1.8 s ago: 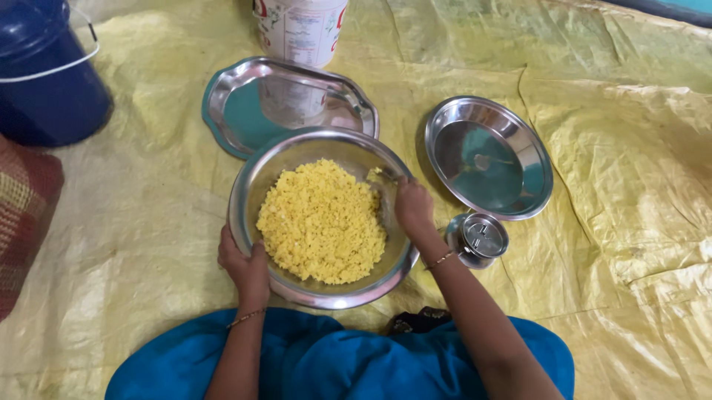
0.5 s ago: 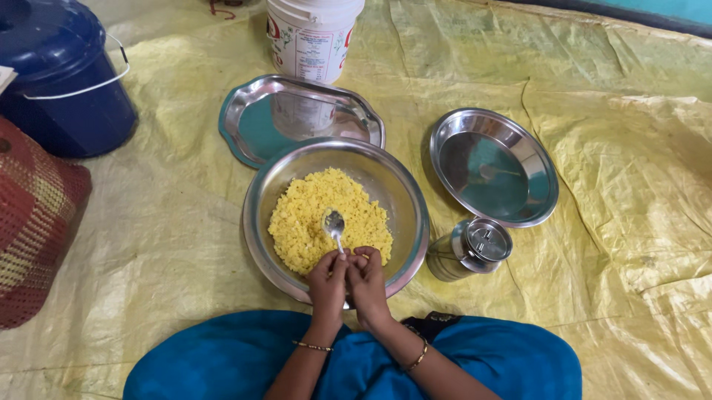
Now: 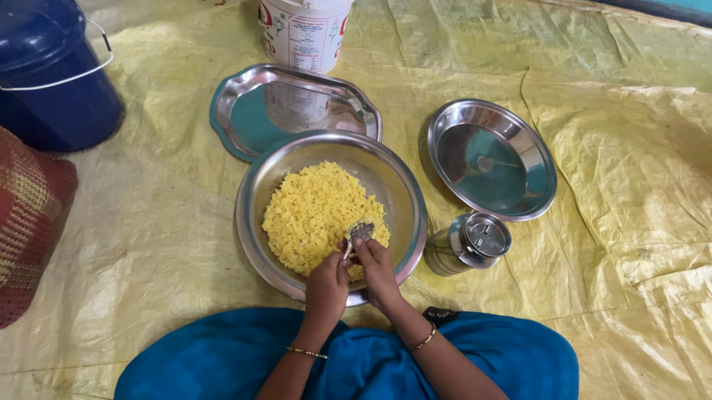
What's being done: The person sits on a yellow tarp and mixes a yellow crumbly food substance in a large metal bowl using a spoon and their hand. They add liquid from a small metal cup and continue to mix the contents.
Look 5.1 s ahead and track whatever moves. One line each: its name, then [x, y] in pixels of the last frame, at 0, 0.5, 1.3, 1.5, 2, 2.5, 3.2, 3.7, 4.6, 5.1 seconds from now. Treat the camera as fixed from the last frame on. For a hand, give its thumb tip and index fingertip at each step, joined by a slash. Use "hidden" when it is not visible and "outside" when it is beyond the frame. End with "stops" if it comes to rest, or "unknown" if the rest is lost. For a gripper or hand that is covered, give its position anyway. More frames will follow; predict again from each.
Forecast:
metal spoon: [350, 244] [336, 249] [333, 253] [335, 252] [336, 251] [337, 247] [317, 239] [314, 236] [314, 238] [331, 250]
left hand: [345, 260]/[347, 264] [326, 270]/[325, 269] [324, 271]/[325, 271] [325, 269]/[328, 266] [328, 261]/[330, 258] [328, 260]/[329, 257] [306, 257]/[308, 253] [304, 254]/[306, 251] [306, 256]/[309, 252] [323, 262]/[324, 261]
right hand: [357, 240]/[346, 247] [361, 228]/[357, 216] [347, 251]/[338, 244] [356, 248]/[341, 240] [354, 244]/[348, 237] [359, 238]/[356, 231] [369, 227]/[367, 222] [360, 226]/[352, 228] [349, 236]/[355, 218] [352, 233]/[355, 226]

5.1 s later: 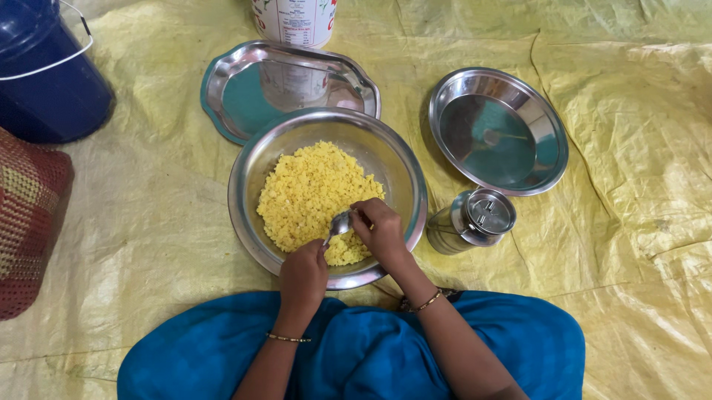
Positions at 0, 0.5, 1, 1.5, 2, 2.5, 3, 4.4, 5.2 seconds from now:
metal spoon: [332, 233] [327, 229] [333, 237] [326, 229] [329, 229] [324, 227] [314, 219] [250, 147] [247, 135]
left hand: [324, 246]/[325, 244] [317, 243]/[317, 241] [325, 249]/[325, 249] [314, 245]/[315, 245] [320, 246]/[321, 244] [314, 244]/[315, 242] [304, 239]/[305, 232] [239, 154]/[242, 152] [245, 215]/[226, 208]
right hand: [353, 216]/[355, 207] [366, 205]/[373, 196] [345, 228]/[340, 218] [360, 213]/[362, 207] [348, 218]/[357, 205] [372, 205]/[360, 205] [343, 228]/[346, 224] [349, 221]/[341, 220] [371, 200]/[370, 188]

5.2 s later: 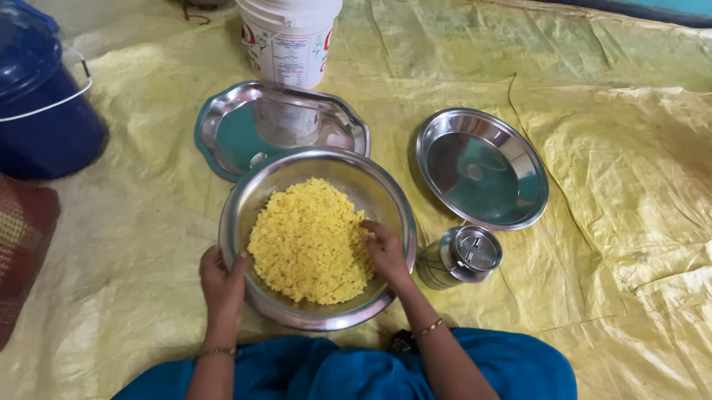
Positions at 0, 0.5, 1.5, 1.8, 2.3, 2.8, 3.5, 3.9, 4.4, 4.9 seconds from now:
left hand: [241, 255]/[221, 248] [249, 254]/[233, 235] [248, 262]/[234, 240] [250, 262]/[234, 239] [232, 247]/[230, 236] [240, 254]/[226, 240] [237, 252]/[225, 241] [239, 253]/[222, 241] [240, 253]/[228, 243] [239, 247]/[227, 244]
right hand: [364, 237]/[363, 225] [333, 179]/[328, 178] [332, 275]/[320, 251] [311, 218]/[312, 194] [244, 265]/[246, 235] [335, 291]/[326, 275] [264, 293]/[256, 267] [343, 293]/[320, 269] [320, 234]/[336, 187] [334, 219]/[335, 206]

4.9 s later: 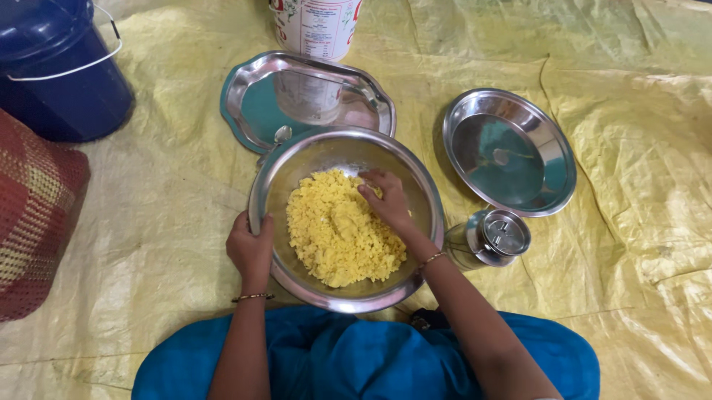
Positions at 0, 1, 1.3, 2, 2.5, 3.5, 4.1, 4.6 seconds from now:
left hand: [268, 215]/[256, 211] [267, 218]/[256, 210] [268, 215]/[256, 206] [267, 219]/[256, 211] [268, 221]/[256, 212] [267, 224]/[254, 215] [272, 221]/[260, 228] [273, 222]/[259, 229]
right hand: [363, 192]/[364, 179] [357, 278]/[348, 259] [350, 210]/[358, 175] [333, 287]/[314, 266] [329, 209]/[330, 182] [358, 221]/[348, 178] [334, 223]/[364, 196] [319, 280]/[303, 253]

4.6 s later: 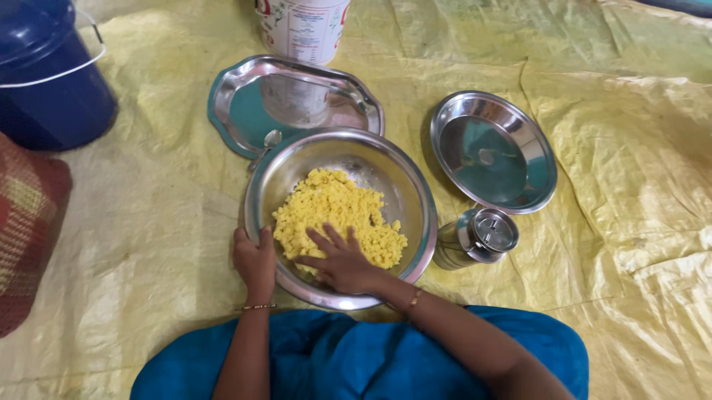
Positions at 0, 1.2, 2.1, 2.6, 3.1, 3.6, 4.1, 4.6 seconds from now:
left hand: [268, 227]/[254, 235] [265, 226]/[253, 231] [268, 224]/[257, 226] [265, 227]/[253, 217] stops
right hand: [316, 282]/[299, 257] [333, 276]/[333, 245] [364, 191]/[370, 179] [281, 197]/[297, 175] [338, 272]/[326, 245] [319, 205]/[316, 179] [341, 285]/[317, 265] [302, 213]/[306, 186]

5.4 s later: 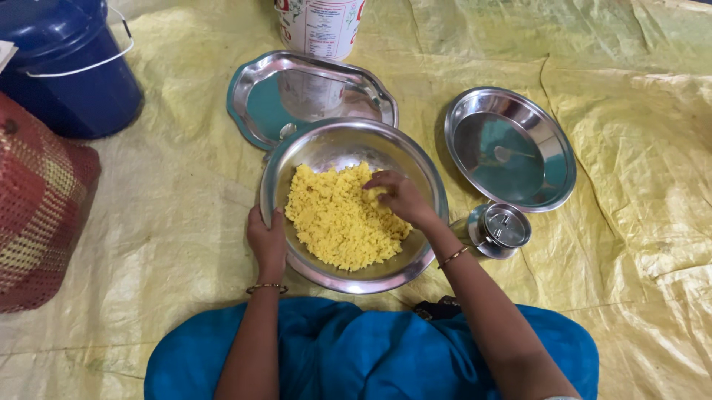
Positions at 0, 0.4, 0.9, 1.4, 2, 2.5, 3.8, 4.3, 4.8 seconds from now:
large steel mixing bowl: [355, 206] [364, 212] [367, 198] stops
metal spoon: [280, 139] [280, 139] [280, 139] [284, 138] [239, 124] [306, 155] [533, 240] [448, 185] [349, 222]
round steel can lid: [506, 226] [506, 226] [506, 226] [506, 226] [506, 226] [506, 226] [502, 216] [444, 190] [369, 216]
left hand: [278, 208]/[269, 201] [297, 216]/[268, 210] [261, 169]/[252, 158] [274, 152]/[270, 149] [250, 144]/[249, 139] [316, 191]/[316, 184] [504, 236]/[505, 234] [435, 204]/[435, 198] [356, 235]/[354, 230]
right hand: [376, 197]/[367, 183] [368, 209]/[363, 203] [375, 209]/[373, 203] [365, 214]/[365, 198] [377, 209]/[375, 197] [378, 205]/[377, 200] [601, 206]/[595, 204] [501, 216]/[502, 214] [490, 213]/[488, 214]

